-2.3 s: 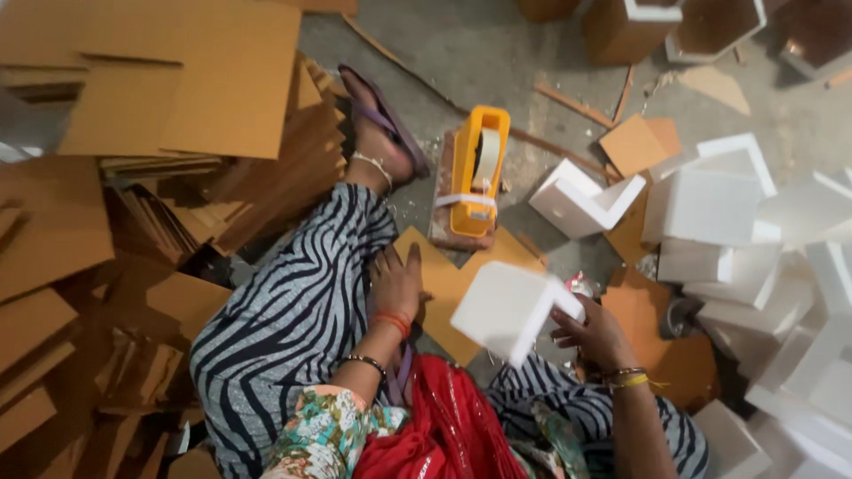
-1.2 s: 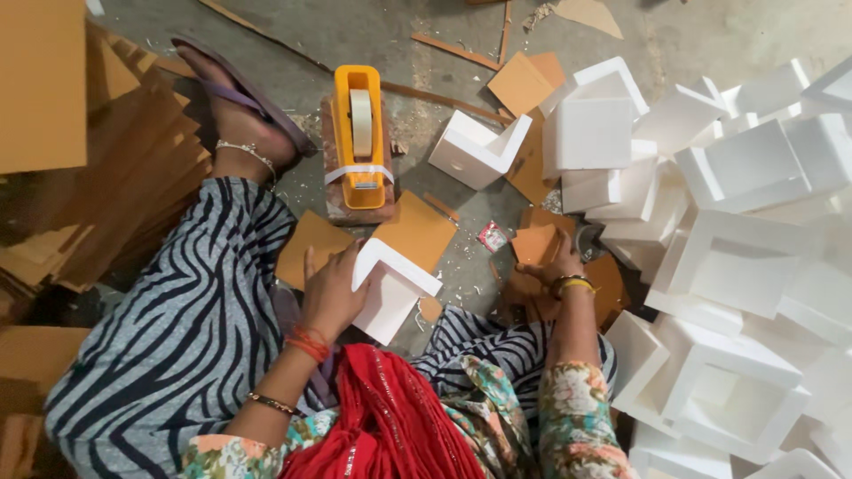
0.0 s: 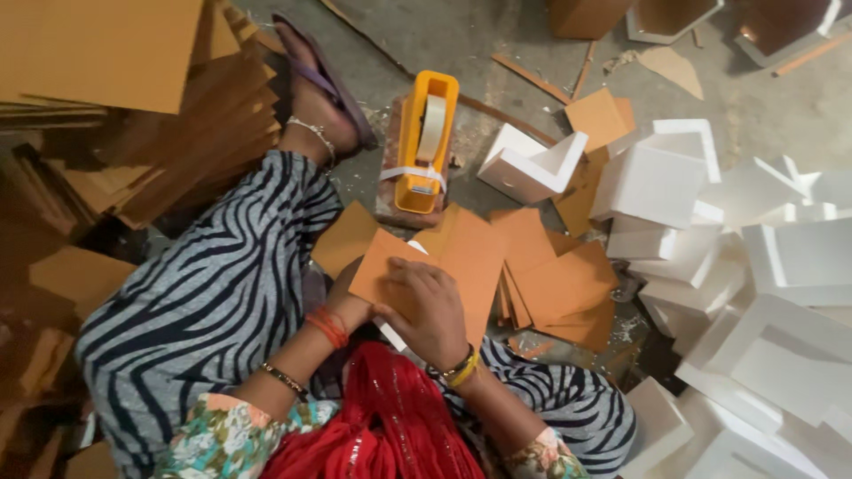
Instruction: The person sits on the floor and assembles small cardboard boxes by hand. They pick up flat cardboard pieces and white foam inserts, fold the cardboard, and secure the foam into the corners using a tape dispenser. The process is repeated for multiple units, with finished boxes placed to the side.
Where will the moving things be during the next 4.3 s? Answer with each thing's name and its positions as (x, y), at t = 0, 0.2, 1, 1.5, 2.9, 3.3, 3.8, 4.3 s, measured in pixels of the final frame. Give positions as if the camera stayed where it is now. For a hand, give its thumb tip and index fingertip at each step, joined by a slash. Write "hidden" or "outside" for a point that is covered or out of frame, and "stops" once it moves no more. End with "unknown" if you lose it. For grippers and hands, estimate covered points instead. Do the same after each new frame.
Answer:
white foam corner insert: (395, 333) (403, 334) (430, 275) (421, 277) (395, 231) (406, 232) (406, 235) (414, 245)
orange L-shaped cardboard liner: (439, 277) (441, 281) (415, 309) (418, 322) (393, 281) (394, 280) (399, 283) (404, 282)
left hand: (401, 286)/(401, 266) (402, 283)/(400, 267) (405, 267)/(411, 237) (395, 294)/(406, 246) (390, 240)/(387, 215) (396, 236)/(390, 211) (378, 246)/(391, 216) (382, 252)/(401, 226)
right hand: (381, 312)/(388, 274) (472, 360)/(459, 278) (409, 368)/(401, 314) (419, 345)/(432, 343) (445, 171)/(441, 182) (426, 268)/(425, 285) (428, 244)/(435, 227) (430, 230)/(426, 229)

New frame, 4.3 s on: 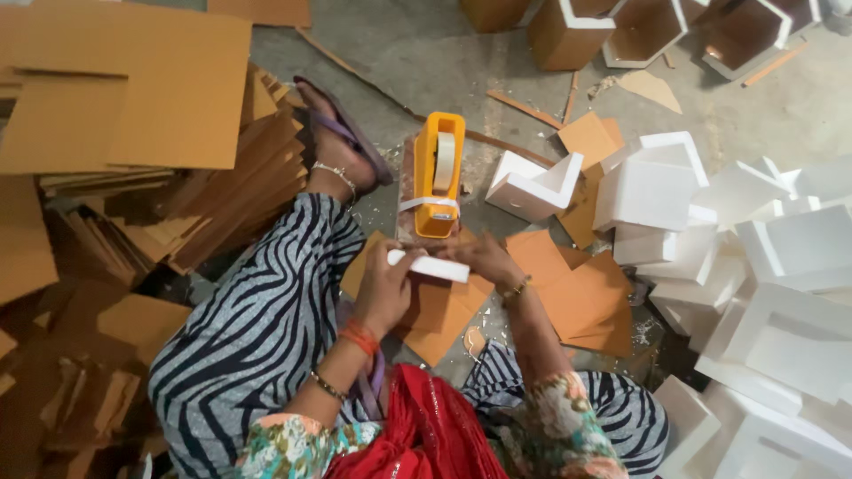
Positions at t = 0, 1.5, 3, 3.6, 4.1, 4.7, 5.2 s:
white foam corner insert: (433, 267) (438, 266) (442, 310) (424, 264) (424, 262) (431, 258) (432, 259)
tan L-shaped cardboard sheet: hidden (438, 251) (436, 281) (425, 250) hidden hidden (421, 245)
orange L-shaped cardboard liner: (429, 303) (421, 310) (428, 340) (416, 312) (407, 311) (417, 311) (417, 307)
left hand: (405, 277)/(421, 250) (427, 276)/(429, 254) (411, 305)/(428, 288) (420, 278)/(420, 242) (411, 274)/(416, 249) (422, 274)/(432, 244) (423, 272)/(431, 251)
right hand: (446, 252)/(441, 252) (445, 193)/(454, 207) (473, 276)/(456, 274) (441, 251)/(439, 238) (453, 243)/(455, 258) (419, 280)/(433, 243) (440, 228)/(436, 225)

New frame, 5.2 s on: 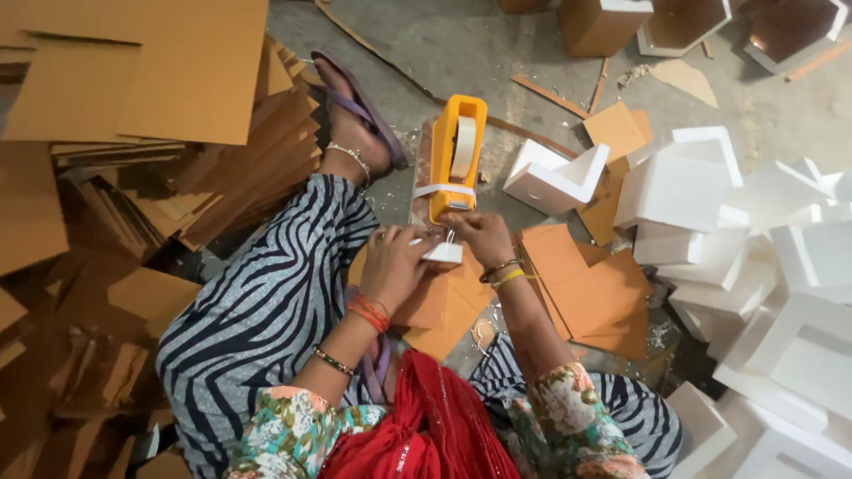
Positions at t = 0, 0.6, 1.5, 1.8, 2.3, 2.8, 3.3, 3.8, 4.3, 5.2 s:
white foam corner insert: (443, 251) (505, 309) (431, 265) (431, 277) (433, 276) (450, 294) (495, 351) outside hidden hidden
tan L-shaped cardboard sheet: (433, 237) (487, 281) (446, 308) (460, 303) (470, 308) (480, 334) (533, 396) hidden hidden hidden
orange L-shaped cardboard liner: (426, 299) (481, 354) hidden hidden hidden hidden hidden hidden hidden hidden
white foam corner insert: (554, 178) (554, 178) (554, 178) (554, 178) (554, 178) (554, 178) (554, 178) (554, 178) (559, 160) (451, 307)
tan L-shaped cardboard sheet: hidden hidden (387, 267) (387, 267) (387, 267) (387, 267) (387, 267) (441, 301) (442, 294) (471, 259)
left hand: (433, 264)/(442, 243) (452, 318)/(449, 284) (434, 269)/(434, 249) (442, 277)/(437, 255) (458, 294)/(441, 258) (457, 362)/(465, 291) (459, 420)/(504, 370) (414, 304)/(410, 287) (395, 289)/(378, 245) (438, 278)/(429, 264)
right hand: (453, 221)/(450, 217) (531, 291)/(508, 266) (452, 272)/(462, 276) (455, 299)/(475, 283) (462, 219)/(469, 225) (487, 296)/(488, 280) (523, 341)/(523, 325) (651, 130)/(650, 122) (542, 207)/(533, 181) (466, 292)/(489, 283)

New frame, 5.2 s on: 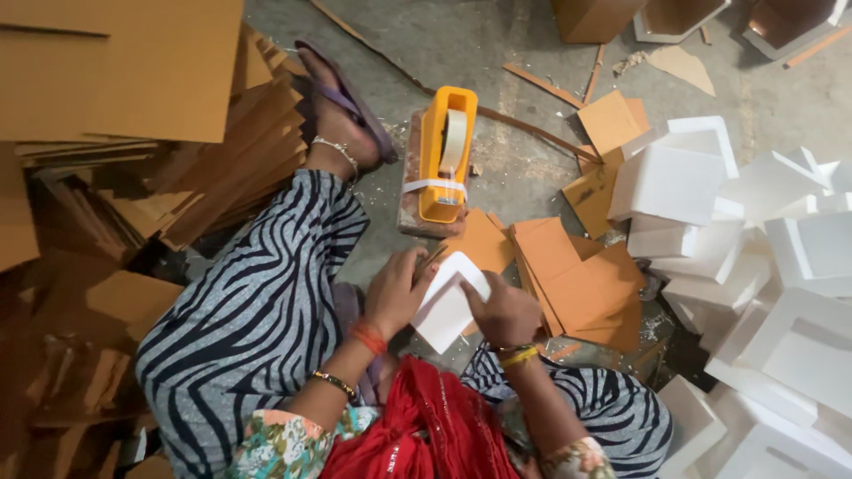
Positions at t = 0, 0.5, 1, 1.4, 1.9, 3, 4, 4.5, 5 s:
white foam corner insert: (449, 301) (454, 296) (459, 299) (450, 267) (446, 266) (438, 310) (428, 250) (419, 239) (422, 239)
orange L-shaped cardboard liner: (572, 279) (572, 279) (569, 273) (464, 286) (437, 301) (428, 340) (423, 292) (417, 285) (417, 286)
left hand: (435, 270)/(426, 256) (435, 287)/(429, 261) (425, 292)/(428, 251) (425, 295)/(424, 260) (423, 284)/(422, 258) (397, 318)/(408, 272) (408, 260)/(415, 236) (402, 251)/(421, 229) (402, 250)/(422, 227)
right hand: (464, 284)/(487, 274) (459, 288)/(468, 260) (544, 283)/(560, 237) (439, 328)/(447, 288) (455, 348)/(435, 322) (508, 268)/(498, 268) (479, 225)/(462, 241) (473, 210)/(472, 234) (436, 262)/(458, 241)

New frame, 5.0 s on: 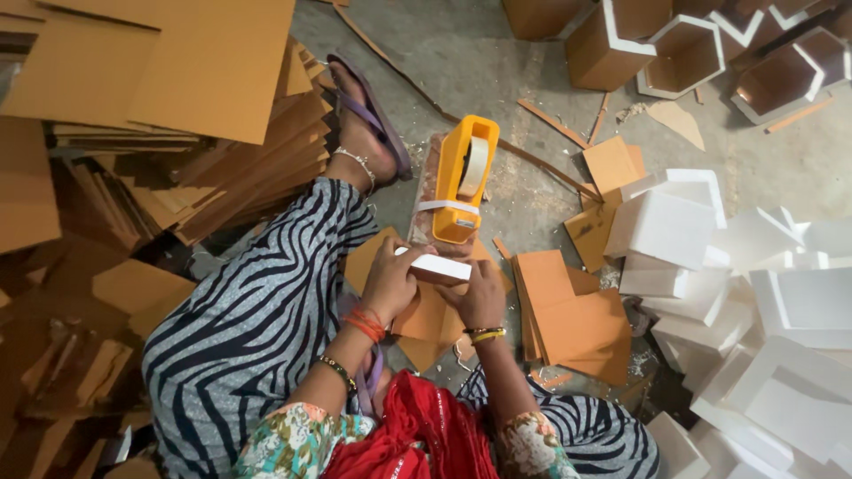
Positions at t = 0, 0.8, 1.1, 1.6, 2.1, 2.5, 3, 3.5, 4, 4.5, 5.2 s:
white foam corner insert: (437, 265) (445, 338) (437, 251) (443, 273) (448, 273) (447, 272) (447, 271) (452, 273) (455, 325) (436, 268) (438, 251)
tan L-shaped cardboard sheet: hidden (443, 299) (420, 237) (441, 255) hidden hidden hidden hidden (443, 291) hidden hidden
orange L-shaped cardboard liner: (426, 310) (417, 351) (424, 296) (429, 319) (430, 318) (427, 319) (431, 315) (432, 316) (429, 345) (432, 301) (426, 301)
left hand: (408, 271)/(431, 250) (424, 331)/(452, 327) (380, 284)/(386, 249) (439, 283)/(441, 259) (437, 285)/(443, 262) (436, 282)/(442, 260) (435, 281)/(446, 261) (436, 279)/(446, 263) (437, 317)/(456, 308) (438, 272)/(442, 242) (437, 258)/(437, 237)
right hand: (438, 285)/(461, 266) (466, 297)/(461, 283) (463, 293)/(482, 273) (454, 264)/(461, 254) (473, 196)/(469, 206) (467, 196)/(466, 207) (442, 288)/(455, 299) (459, 240)/(455, 243) (475, 295)/(466, 288) (455, 280)/(466, 255) (442, 266)/(441, 237)

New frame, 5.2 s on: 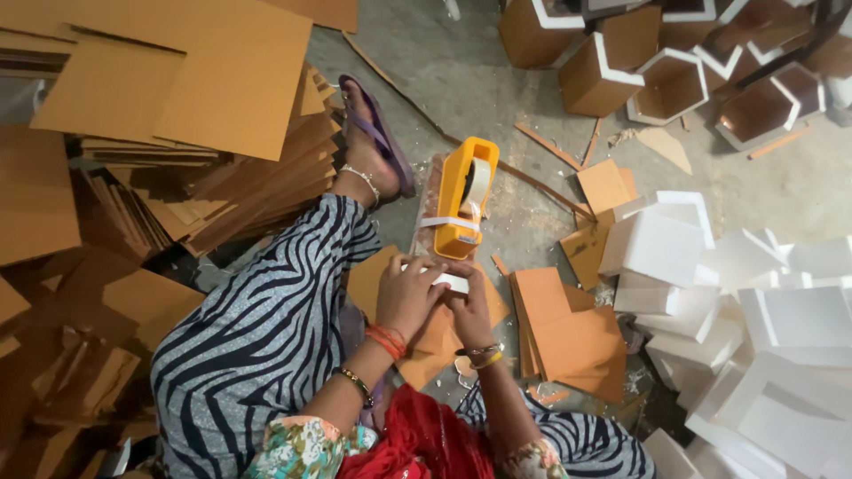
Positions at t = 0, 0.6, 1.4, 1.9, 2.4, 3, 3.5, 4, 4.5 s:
white foam corner insert: (446, 279) (454, 292) (450, 289) (460, 321) (508, 324) (427, 297) (438, 294) (436, 298) (448, 295)
tan L-shaped cardboard sheet: hidden hidden hidden hidden (444, 307) (456, 308) (460, 338) (459, 338) (473, 351)
orange L-shaped cardboard liner: (433, 329) (433, 336) (429, 334) (438, 355) (474, 377) hidden hidden hidden hidden
left hand: (445, 287)/(445, 266) (443, 291)/(447, 277) (445, 291)/(448, 278) (454, 329)/(468, 316) (461, 329)/(455, 300) (465, 337)/(453, 282) (445, 298)/(443, 281) (456, 306)/(444, 282) (473, 345)/(462, 301)
right hand: (448, 295)/(449, 266) (486, 239)/(485, 259) (461, 275)/(456, 264) (467, 306)/(457, 304) (499, 329)/(478, 313) (482, 268)/(477, 270) (474, 288)/(473, 291) (470, 303)/(474, 291) (488, 265)/(472, 279)

